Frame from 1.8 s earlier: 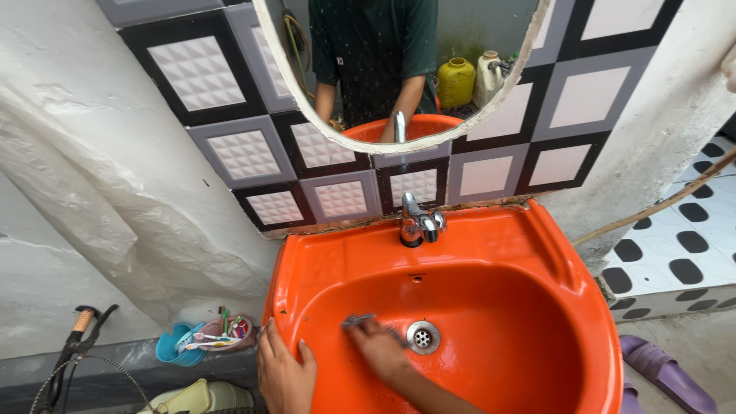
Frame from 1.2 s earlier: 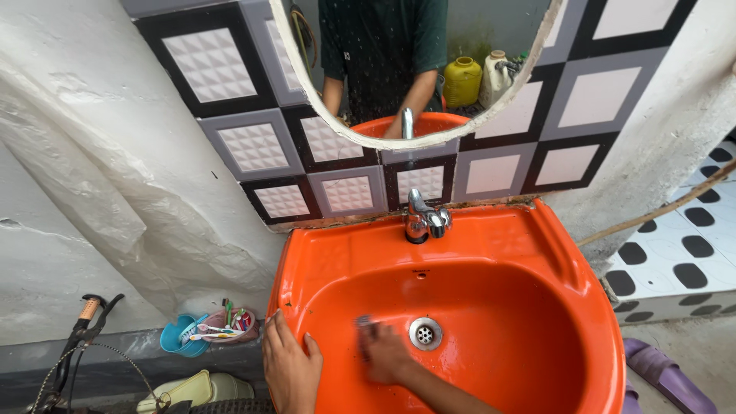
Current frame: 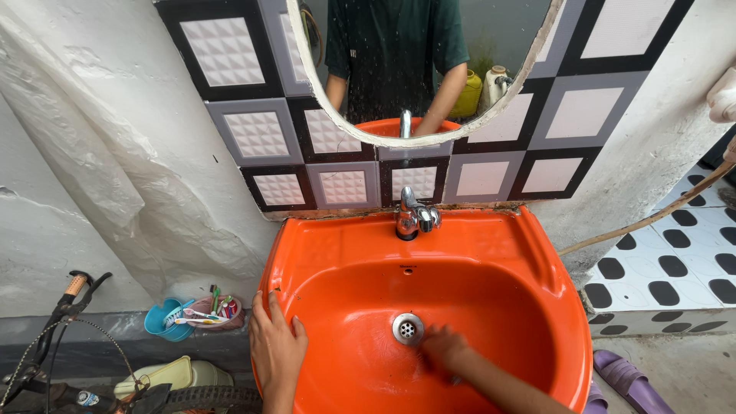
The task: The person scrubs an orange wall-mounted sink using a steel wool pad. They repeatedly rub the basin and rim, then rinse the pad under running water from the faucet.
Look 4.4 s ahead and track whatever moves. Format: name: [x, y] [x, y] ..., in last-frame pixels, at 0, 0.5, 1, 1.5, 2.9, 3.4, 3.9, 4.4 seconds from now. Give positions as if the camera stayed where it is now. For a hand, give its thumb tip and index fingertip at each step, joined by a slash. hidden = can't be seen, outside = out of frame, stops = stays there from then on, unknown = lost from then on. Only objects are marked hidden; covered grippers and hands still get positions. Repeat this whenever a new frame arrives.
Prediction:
steel wool pad: [442, 366] [473, 326] [477, 333] [456, 341] [441, 338] [452, 337] [471, 338] [495, 348]
right hand: [449, 374]/[431, 353] [442, 345]/[439, 323] [445, 345]/[428, 328] [425, 347]/[407, 326] [415, 345]/[413, 325] [432, 342]/[432, 325] [439, 343]/[450, 326] [461, 343]/[461, 333]

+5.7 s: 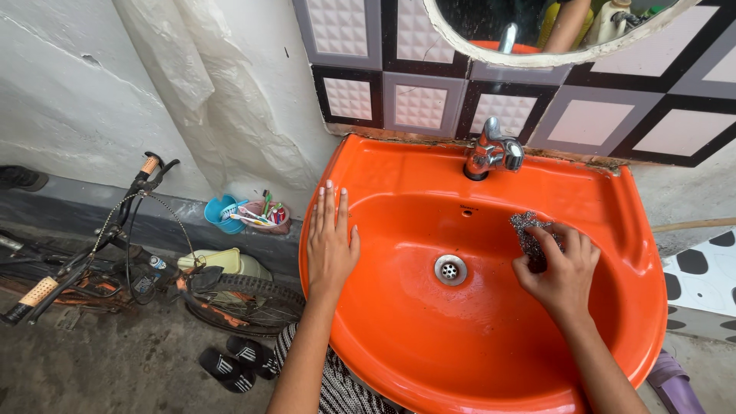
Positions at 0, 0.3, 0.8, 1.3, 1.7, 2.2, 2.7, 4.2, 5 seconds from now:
steel wool pad: [530, 236] [532, 234] [524, 240] [526, 246] [507, 271] [504, 272] [513, 332] [510, 296] [494, 311]
left hand: [352, 225]/[340, 187] [351, 226]/[334, 187] [344, 224]/[320, 191] [346, 229]/[322, 196] [347, 229]/[324, 197] [348, 227]/[324, 195] [348, 227]/[325, 195] [347, 229]/[325, 198] [346, 227]/[317, 200]
right hand: [530, 256]/[533, 230] [531, 253]/[535, 227] [526, 261]/[528, 235] [528, 266]/[528, 238] [510, 288]/[507, 260] [506, 289]/[502, 263] [510, 338]/[504, 325] [508, 311]/[502, 285] [500, 326]/[485, 299]

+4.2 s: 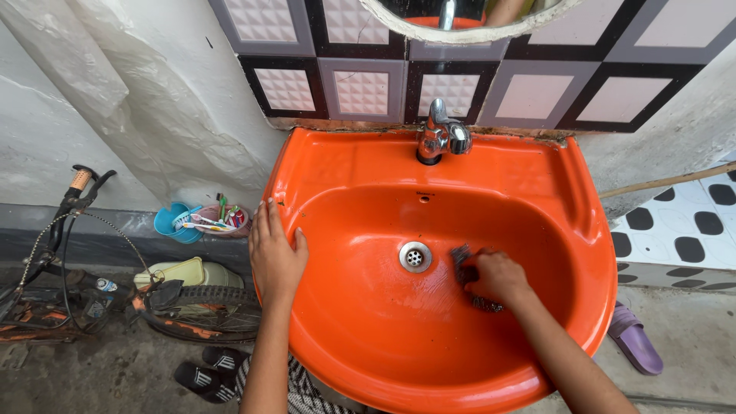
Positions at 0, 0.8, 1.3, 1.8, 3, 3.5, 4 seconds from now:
steel wool pad: [470, 277] [456, 294] [447, 302] [429, 296] [428, 194] [429, 187] [426, 186]
left hand: [296, 230]/[267, 200] [293, 228]/[258, 203] [292, 233]/[261, 207] [294, 233]/[264, 205] [422, 192]/[409, 171] [410, 179]/[403, 166] [413, 182]/[409, 171]
right hand: [469, 292]/[462, 267] [462, 309]/[446, 283] [450, 300]/[442, 280] [442, 307]/[433, 287] [450, 178]/[442, 178] [461, 156]/[459, 144] [451, 174]/[451, 178]

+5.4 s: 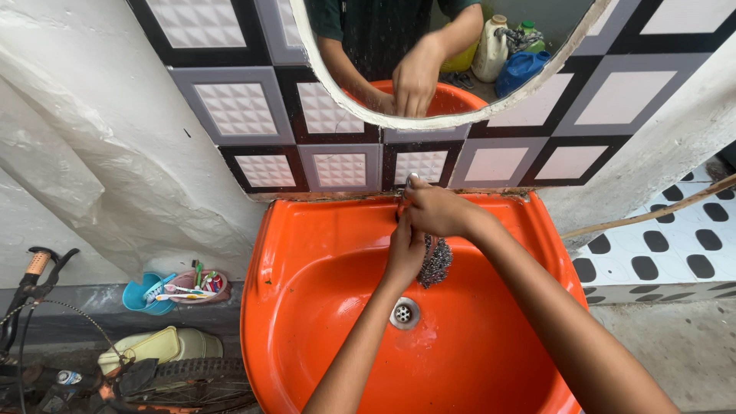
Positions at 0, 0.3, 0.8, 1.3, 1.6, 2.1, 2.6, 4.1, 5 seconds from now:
steel wool pad: [434, 262] [437, 265] [430, 266] [422, 262] [419, 276] [413, 277] [428, 283] [415, 275] [372, 242]
left hand: [422, 218]/[422, 204] [431, 232]/[430, 213] [427, 224]/[417, 200] [414, 214]/[398, 189] [422, 227]/[398, 188] [411, 228]/[419, 223] [434, 231]/[434, 232] [409, 210]/[410, 230] [386, 239]/[366, 240]
right hand: [412, 212]/[414, 204] [427, 229]/[424, 214] [425, 233]/[420, 226] [424, 209]/[419, 221] [447, 214]/[434, 206] [440, 225]/[432, 226] [429, 205]/[428, 188] [428, 258]/[415, 253] [416, 240]/[387, 226]

